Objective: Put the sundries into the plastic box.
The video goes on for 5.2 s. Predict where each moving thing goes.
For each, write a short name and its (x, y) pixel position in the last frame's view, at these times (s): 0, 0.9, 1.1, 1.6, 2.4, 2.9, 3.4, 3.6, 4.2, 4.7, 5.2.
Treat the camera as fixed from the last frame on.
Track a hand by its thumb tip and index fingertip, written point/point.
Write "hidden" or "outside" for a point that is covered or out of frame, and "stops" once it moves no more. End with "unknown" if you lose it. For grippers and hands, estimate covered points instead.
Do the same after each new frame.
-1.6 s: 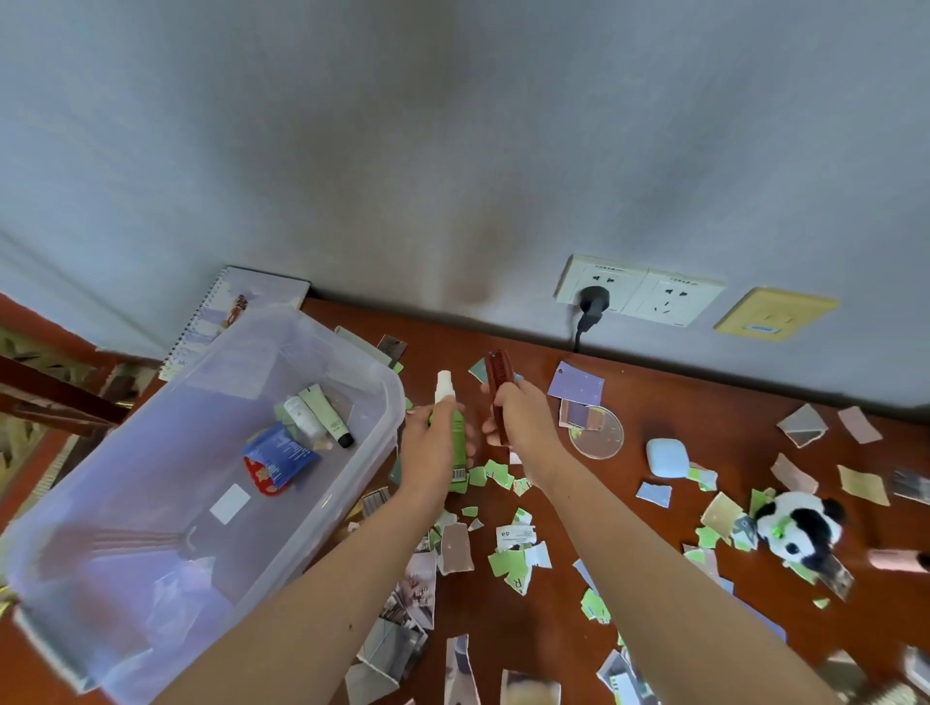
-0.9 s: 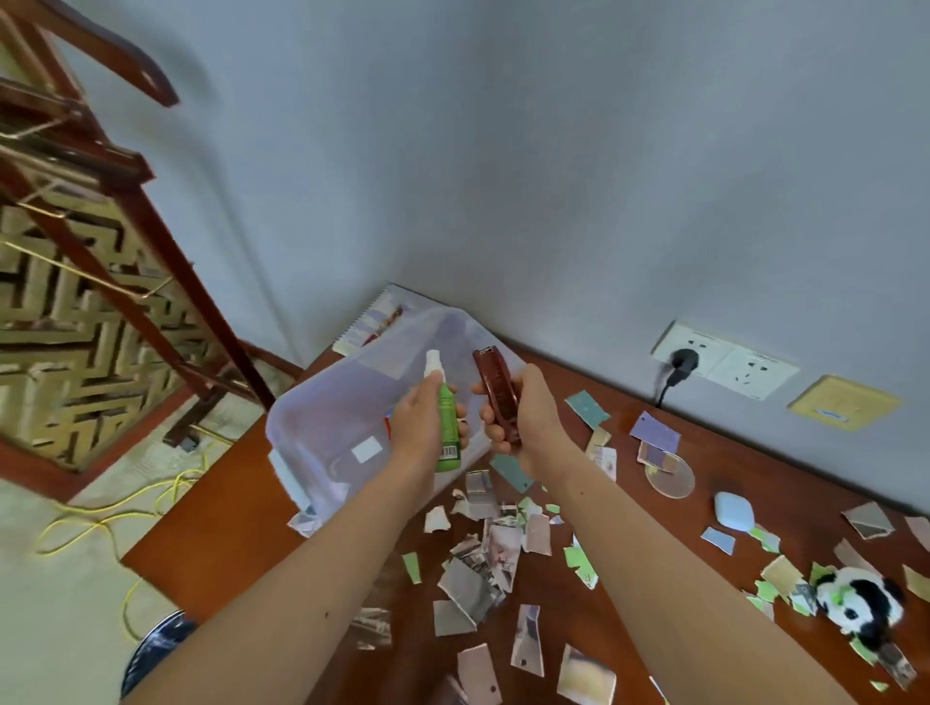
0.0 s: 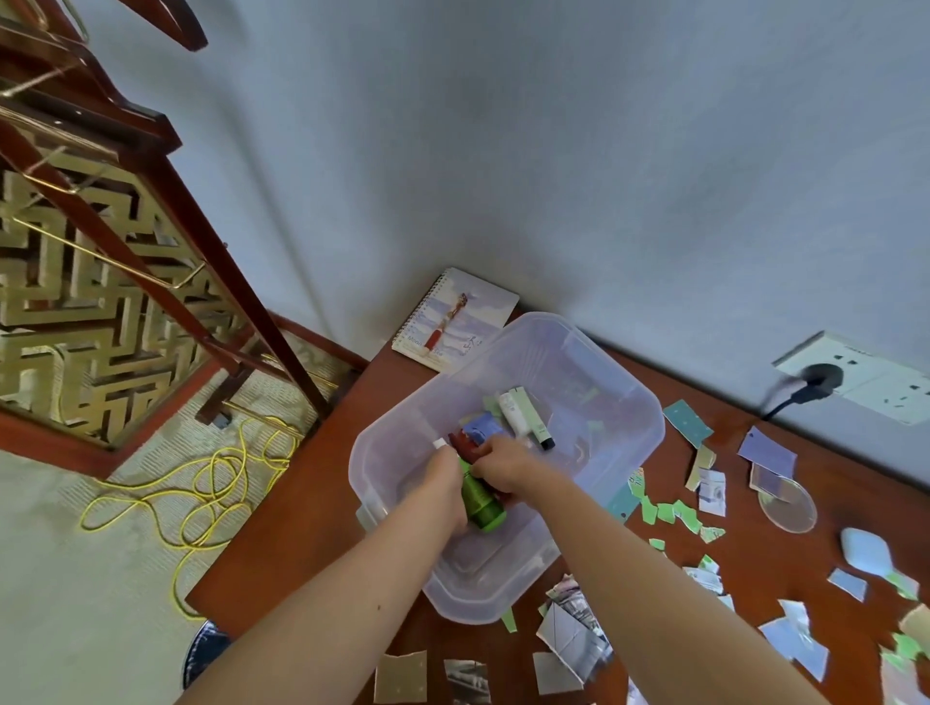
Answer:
green spray bottle with white cap: (474, 493) (462, 525) stops
dark red oblong case: (469, 449) (467, 471) stops
clear round plastic case: (788, 504) (788, 504) (788, 504) (788, 504) (788, 504) (788, 504) (795, 512) (793, 512) (831, 533) (907, 568) (716, 540)
light blue earbud case: (866, 551) (866, 551) (866, 551) (866, 551) (866, 551) (851, 546) (837, 545) (838, 545) (847, 551) outside (747, 533)
left hand: (464, 452)/(491, 466) (474, 419)/(485, 416) (539, 399)/(554, 384) (754, 509)/(773, 500) (887, 553)/(898, 556) (833, 528)/(819, 504) (785, 510)/(806, 480) (786, 521)/(804, 478) (833, 517)/(819, 512) (874, 517)/(872, 511) (656, 479)/(673, 483)
right hand: (480, 466)/(473, 473) (534, 415)/(516, 401) (630, 410)/(615, 390) (821, 548)/(808, 525) outside (852, 554)/(856, 517) (833, 544)/(828, 513) (832, 544)/(829, 515) (836, 554)/(844, 526) outside/(928, 566) (770, 476)/(731, 502)

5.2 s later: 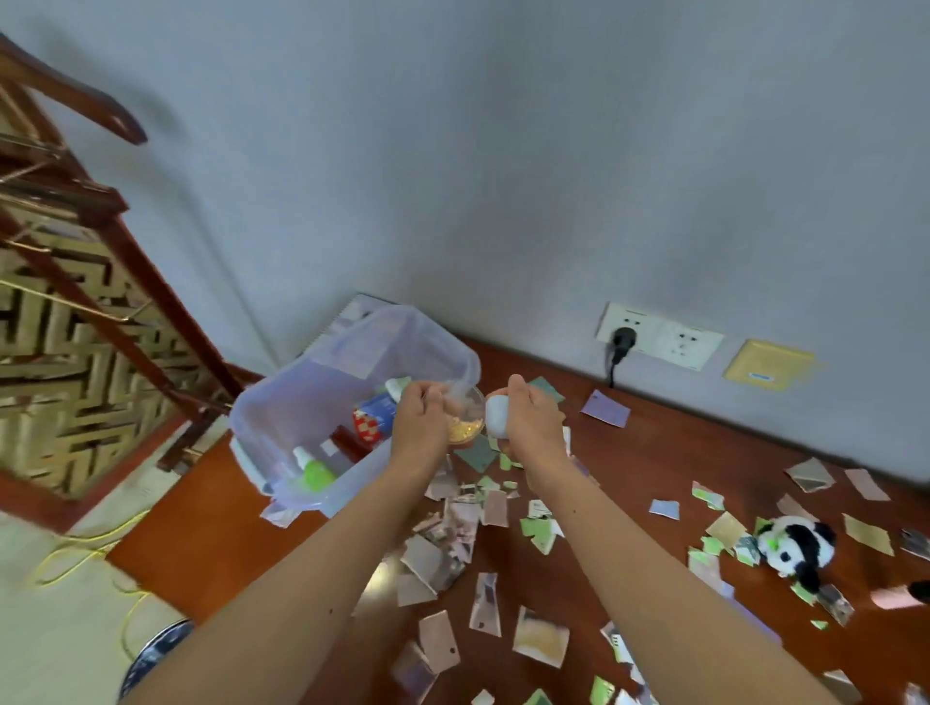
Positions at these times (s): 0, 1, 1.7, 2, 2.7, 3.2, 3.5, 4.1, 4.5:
clear round plastic case: (462, 414) (388, 435) (392, 438) (392, 440) (392, 440) hidden hidden hidden hidden
light blue earbud case: (497, 416) (414, 425) (420, 426) (427, 430) hidden hidden hidden hidden hidden
left hand: (432, 384)/(445, 387) (382, 428)/(395, 420) (393, 432)/(408, 427) (391, 412)/(406, 405) (494, 402)/(506, 390) (674, 512)/(693, 501) (798, 584)/(821, 578) (899, 606)/(902, 593) (883, 568)/(875, 535)
right hand: (516, 377)/(492, 399) (415, 412)/(418, 413) (426, 414)/(429, 403) (423, 366)/(411, 362) (544, 437)/(544, 418) (728, 554)/(723, 529) (855, 623)/(850, 595) outside outside

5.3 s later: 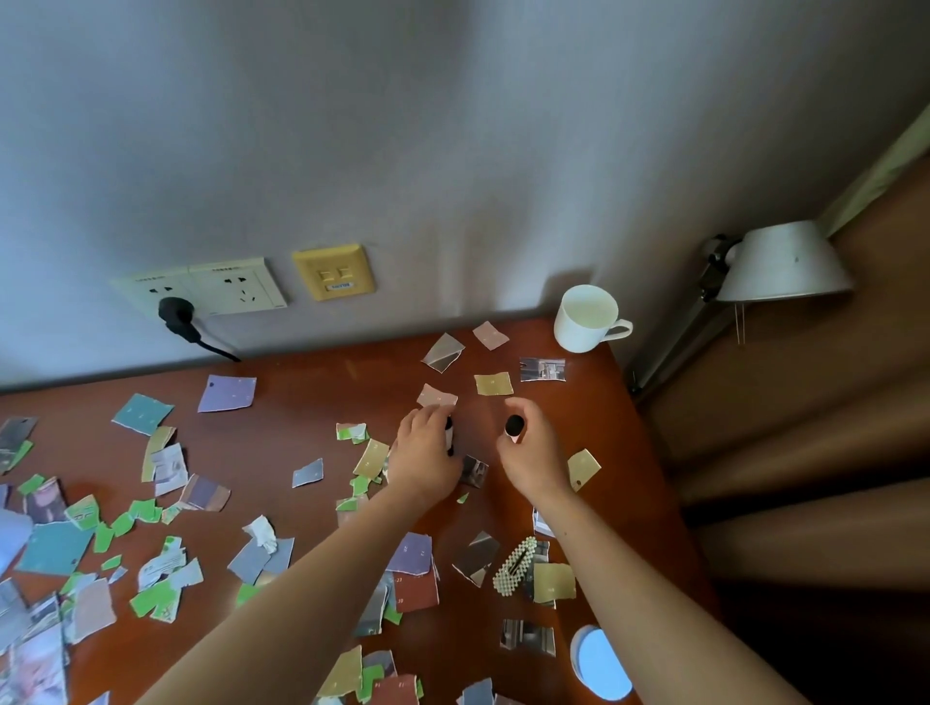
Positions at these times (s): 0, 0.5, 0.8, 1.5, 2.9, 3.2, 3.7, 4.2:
panda plush toy: (445, 439) (446, 452) (450, 441) (301, 578) outside outside outside outside
pink cosmetic tube with black cap: (514, 427) (514, 428) (509, 442) (388, 530) hidden outside outside hidden
left hand: (453, 451)/(449, 401) (429, 465)/(443, 420) (464, 457)/(444, 410) (319, 549)/(300, 516) outside outside outside outside
right hand: (498, 432)/(504, 400) (504, 429)/(504, 411) (507, 423)/(511, 410) (388, 487)/(375, 509) outside outside outside outside

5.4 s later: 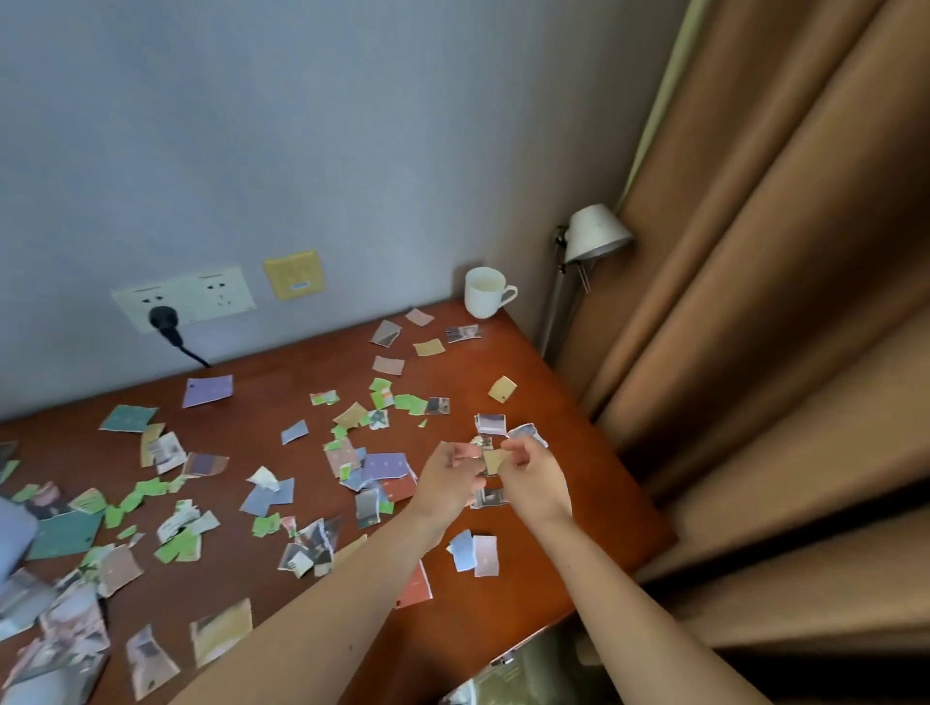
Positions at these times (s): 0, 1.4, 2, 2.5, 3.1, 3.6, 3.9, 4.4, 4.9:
white jar with blue lid: hidden (456, 450) (426, 459) (420, 453) (324, 444) outside outside outside outside
pearl hair clip: (474, 455) (474, 455) (464, 469) (443, 438) (343, 415) (50, 485) outside outside outside
left hand: (479, 457)/(481, 450) (454, 437)/(447, 441) (424, 447)/(418, 452) (414, 441)/(410, 445) (297, 430)/(321, 437) outside outside outside outside
right hand: (503, 458)/(499, 441) (460, 470)/(458, 426) (479, 460)/(455, 438) (449, 431)/(447, 428) (346, 403)/(354, 426) (65, 481)/(52, 500) outside outside outside

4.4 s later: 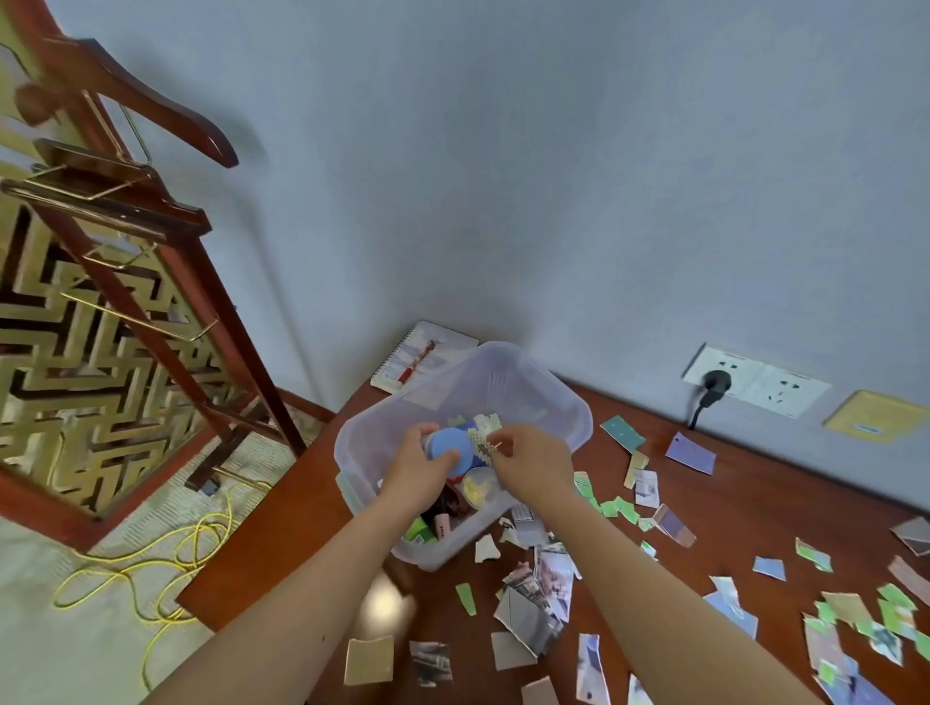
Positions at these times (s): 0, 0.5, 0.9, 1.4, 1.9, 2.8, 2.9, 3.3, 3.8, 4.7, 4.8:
light blue earbud case: hidden hidden hidden hidden (518, 470) (479, 382) (466, 383) (434, 390) (402, 410) (395, 416) (399, 418)
pink cosmetic tube with black cap: (443, 525) (443, 525) (443, 525) (443, 525) (443, 525) (428, 451) hidden hidden hidden hidden hidden
white jar with blue lid: (450, 452) (457, 481) (479, 480) (479, 480) (479, 480) (443, 400) (431, 398) (400, 411) (369, 434) (362, 438) (365, 441)
pearl hair clip: (487, 440) (491, 466) (494, 485) hidden hidden hidden hidden hidden hidden (383, 438) (386, 440)
translucent plastic box: (462, 451) (462, 451) (462, 451) (462, 451) (461, 453) (418, 377) (407, 378) (377, 392) (348, 411) (342, 416) (345, 418)
left hand: (455, 446)/(439, 427) (459, 482)/(449, 464) (457, 452)/(463, 437) (477, 466)/(482, 434) (466, 472)/(475, 445) (414, 394)/(421, 377) (403, 394)/(411, 383) (367, 407)/(380, 398) (327, 431)/(345, 422) (329, 438)/(344, 431) (330, 440)/(346, 431)
right hand: (501, 450)/(487, 438) (495, 450)/(483, 447) (497, 429)/(482, 426) (511, 469)/(563, 403) (500, 490)/(526, 478) (466, 393)/(480, 387) (453, 393)/(469, 386) (420, 405)/(438, 389) (389, 426)/(412, 408) (385, 436)/(409, 421) (387, 439)/(411, 423)

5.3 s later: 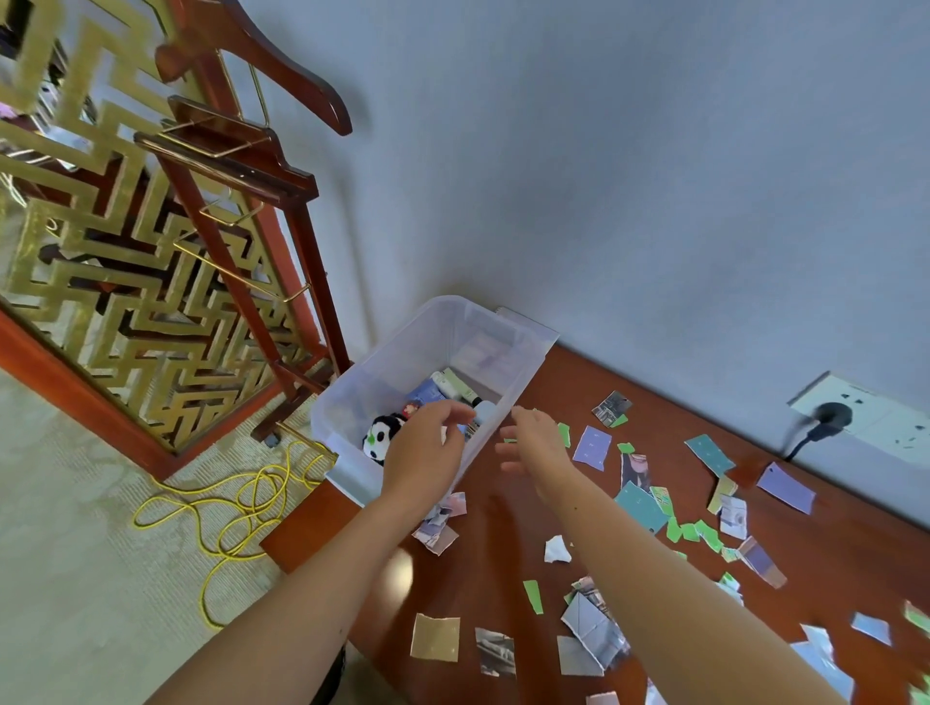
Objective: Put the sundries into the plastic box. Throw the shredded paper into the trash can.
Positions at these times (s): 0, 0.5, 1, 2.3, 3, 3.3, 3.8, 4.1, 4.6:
bunch of pinkish paper scraps: (440, 523) (440, 523) (440, 523) (447, 531) (487, 593) (451, 627) (350, 621) (204, 603) (168, 651)
left hand: (450, 425)/(475, 415) (475, 520)/(497, 507) (437, 544)/(425, 531) (433, 529)/(435, 529) (460, 587)/(477, 581) (441, 594)/(441, 606) (345, 599)/(347, 605) (211, 586)/(203, 597) (172, 655)/(169, 660)
right hand: (518, 415)/(512, 417) (514, 505)/(519, 482) (463, 514)/(474, 484) (476, 540)/(468, 520) (493, 577)/(497, 569) (455, 616)/(458, 612) (355, 621)/(359, 607) (217, 594)/(219, 591) (192, 643)/(181, 644)

